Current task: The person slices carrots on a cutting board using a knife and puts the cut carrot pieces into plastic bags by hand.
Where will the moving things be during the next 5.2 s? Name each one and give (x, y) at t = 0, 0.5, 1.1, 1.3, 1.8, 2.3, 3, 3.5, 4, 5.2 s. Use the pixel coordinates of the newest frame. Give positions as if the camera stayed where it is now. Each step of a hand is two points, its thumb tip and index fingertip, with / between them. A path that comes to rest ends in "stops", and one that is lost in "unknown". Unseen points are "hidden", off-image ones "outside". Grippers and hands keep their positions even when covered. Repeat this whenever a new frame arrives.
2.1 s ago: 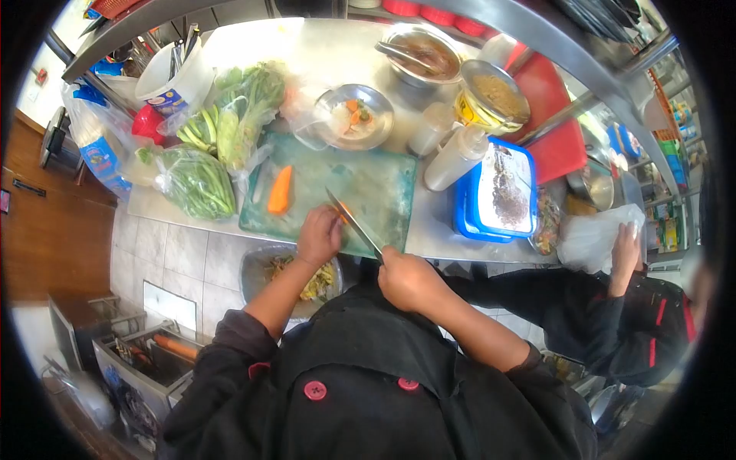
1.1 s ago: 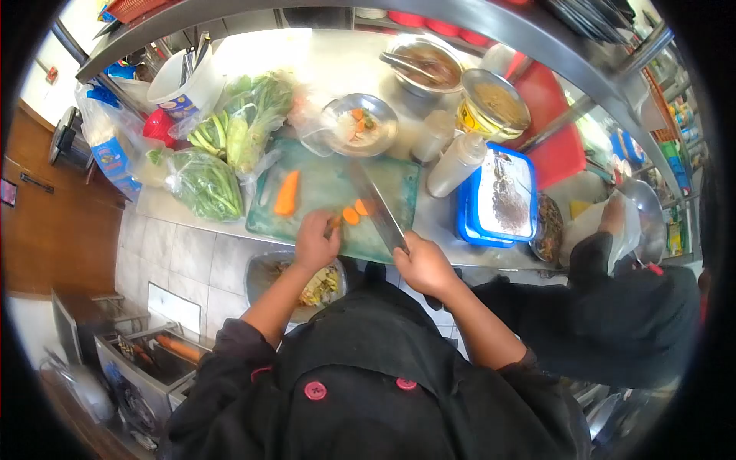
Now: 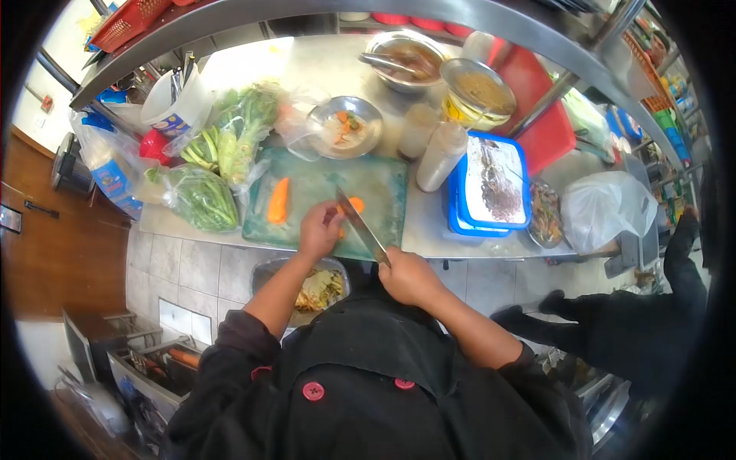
cleaver knife with dark handle: (367, 235) (363, 231) (357, 226) (352, 222) (393, 222) (399, 231) (399, 233) (413, 229) (394, 222) (353, 227)
short carrot stub: (340, 212) (342, 215) (339, 233) (339, 233) (336, 235) (311, 234) hidden hidden hidden hidden
left hand: (341, 212)/(336, 202) (343, 216)/(337, 210) (343, 215)/(337, 211) (341, 216)/(335, 212) (332, 234)/(328, 225) (308, 236)/(304, 232) (290, 437)/(300, 435) (365, 226)/(367, 220) (331, 252)/(331, 251) (330, 222)/(325, 216)
right hand: (383, 262)/(391, 258) (381, 259)/(388, 255) (380, 259)/(386, 255) (370, 252)/(374, 247) (406, 251)/(415, 250) (413, 264)/(420, 264) (413, 263)/(417, 266) (426, 258)/(430, 260) (410, 249)/(415, 247) (384, 252)/(385, 246)

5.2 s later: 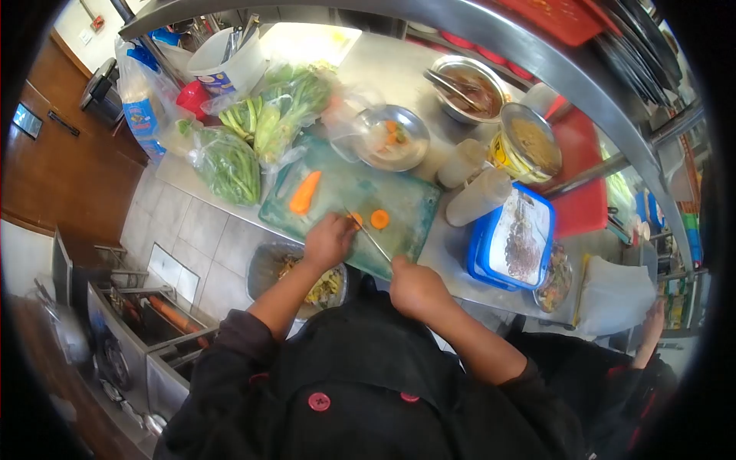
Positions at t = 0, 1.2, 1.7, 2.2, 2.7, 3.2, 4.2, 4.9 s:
cleaver knife with dark handle: (375, 243) (394, 217) (358, 250) (359, 244) (346, 241) (342, 236) (344, 231) (338, 214)
long tapered carrot piece: (305, 193) (305, 193) (307, 192) (325, 216) (332, 223) (333, 224) stops
left hand: (351, 229)/(349, 222) (377, 225)/(378, 216) (296, 190)/(286, 184) (329, 225)/(320, 208) (327, 221)/(330, 209) stops
right hand: (398, 276)/(401, 270) (405, 255)/(406, 249) (380, 279)/(383, 273) (371, 281)/(380, 277) (357, 282)/(364, 276) (358, 282)/(362, 274) (356, 261)/(359, 255) (354, 253)/(358, 245)

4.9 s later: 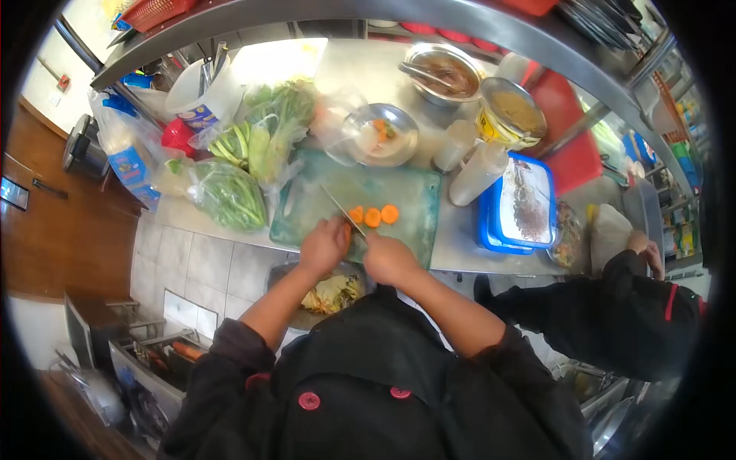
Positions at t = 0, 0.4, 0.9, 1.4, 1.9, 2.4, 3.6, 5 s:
cleaver knife with dark handle: (350, 219) (361, 238) (361, 234) (376, 218) (422, 197) (425, 205) stops
long tapered carrot piece: (345, 235) (344, 237) (345, 238) (346, 237) (316, 210) stops
handful of carrot slices: (357, 214) (357, 214) (357, 214) (357, 214) (357, 214) hidden (410, 237) (476, 232)
left hand: (343, 227)/(342, 221) (343, 228)/(340, 222) (343, 228)/(338, 223) (353, 240)/(338, 224) (310, 205)/(296, 196) (284, 269)/(275, 263) (356, 210)/(347, 210) (469, 3)/(473, 6)
right hand: (374, 252)/(376, 244) (386, 266)/(386, 259) (393, 268)/(393, 260) (395, 250)/(396, 242) (422, 236)/(426, 215) (344, 213)/(346, 206) (422, 216)/(404, 214) (480, 203)/(468, 209)

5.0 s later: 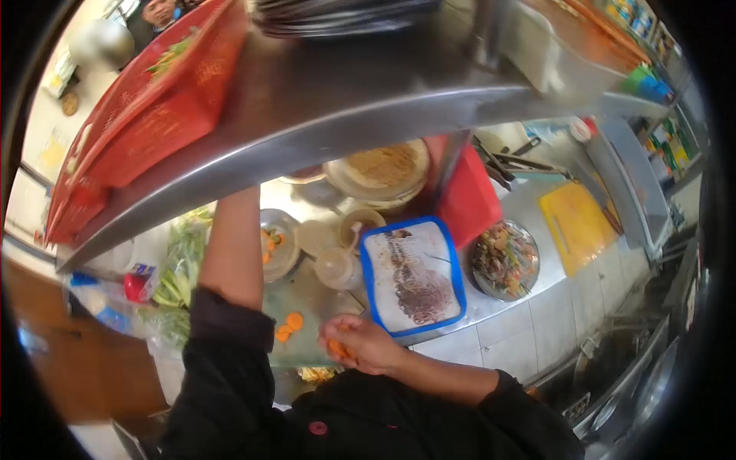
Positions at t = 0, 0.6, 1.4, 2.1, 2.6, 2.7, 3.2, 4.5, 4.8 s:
cleaver knife with dark handle: (304, 319) (304, 319) (304, 319) (304, 319) (304, 319) (304, 319) (304, 319) (260, 363) (254, 369)
long tapered carrot piece: (237, 335) (237, 335) (237, 335) (237, 335) (237, 335) (237, 335) (237, 335) (256, 350) (259, 350)
handful of carrot slices: (338, 348) (306, 386) (257, 435) (263, 415) (266, 405) (255, 387) hidden hidden hidden
small clear plastic bag: hidden (285, 386) (248, 436) (267, 404) (252, 394) (238, 371) (166, 241) hidden hidden
left hand: (241, 93)/(253, 89) (217, 375)/(221, 369) (228, 434)/(234, 426) (254, 403)/(257, 398) (232, 390)/(237, 387) (228, 388)/(232, 384) (249, 401)/(247, 394) (257, 356)/(248, 350) (260, 354)/(251, 343)
right hand: (328, 325)/(322, 330) (273, 393)/(256, 383) (239, 444)/(231, 431) (251, 373)/(252, 379) (239, 373)/(241, 363) (217, 343)/(219, 336) (163, 232)/(165, 227) (292, 384)/(291, 373) (289, 391)/(290, 381)

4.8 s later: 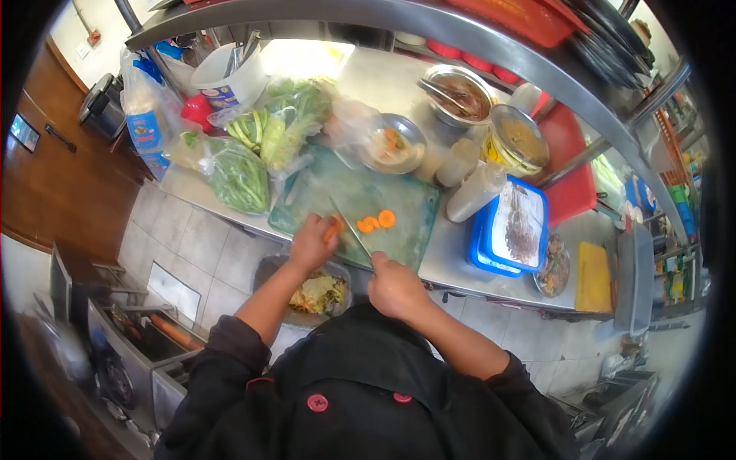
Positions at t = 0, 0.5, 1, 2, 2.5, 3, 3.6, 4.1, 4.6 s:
cleaver knife with dark handle: (355, 235) (351, 233) (353, 232) (339, 220) (343, 227) (348, 230) (395, 212) (423, 207) (428, 212)
long tapered carrot piece: (333, 229) (332, 234) (334, 234) (330, 235) (330, 235) (325, 226) (320, 215) (322, 221) (315, 223)
left hand: (335, 232)/(333, 217) (335, 231)/(335, 216) (335, 231)/(333, 219) (335, 231)/(332, 223) (335, 231)/(330, 224) (333, 231)/(329, 225) (317, 200)/(313, 194) (321, 214)/(308, 199) (307, 237)/(293, 224)
right hand: (377, 275)/(381, 265) (374, 272)/(374, 262) (383, 273)/(381, 262) (366, 256)/(365, 245) (370, 264)/(369, 254) (380, 268)/(378, 255) (410, 250)/(409, 227) (423, 245)/(423, 226) (340, 221)/(343, 211)

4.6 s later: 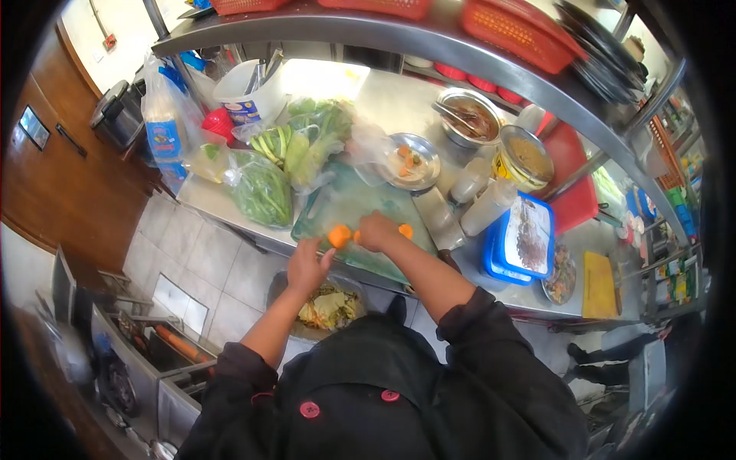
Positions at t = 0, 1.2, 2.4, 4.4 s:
handful of carrot slices: (359, 237) (518, 261) (507, 263) (486, 230)
left hand: (332, 250)/(318, 236) (500, 116)/(495, 115) (491, 54)/(495, 56) (243, 361)/(247, 356)
right hand: (363, 235)/(365, 225) (524, 254)/(509, 247) (511, 243)/(498, 252) (497, 211)/(495, 213)

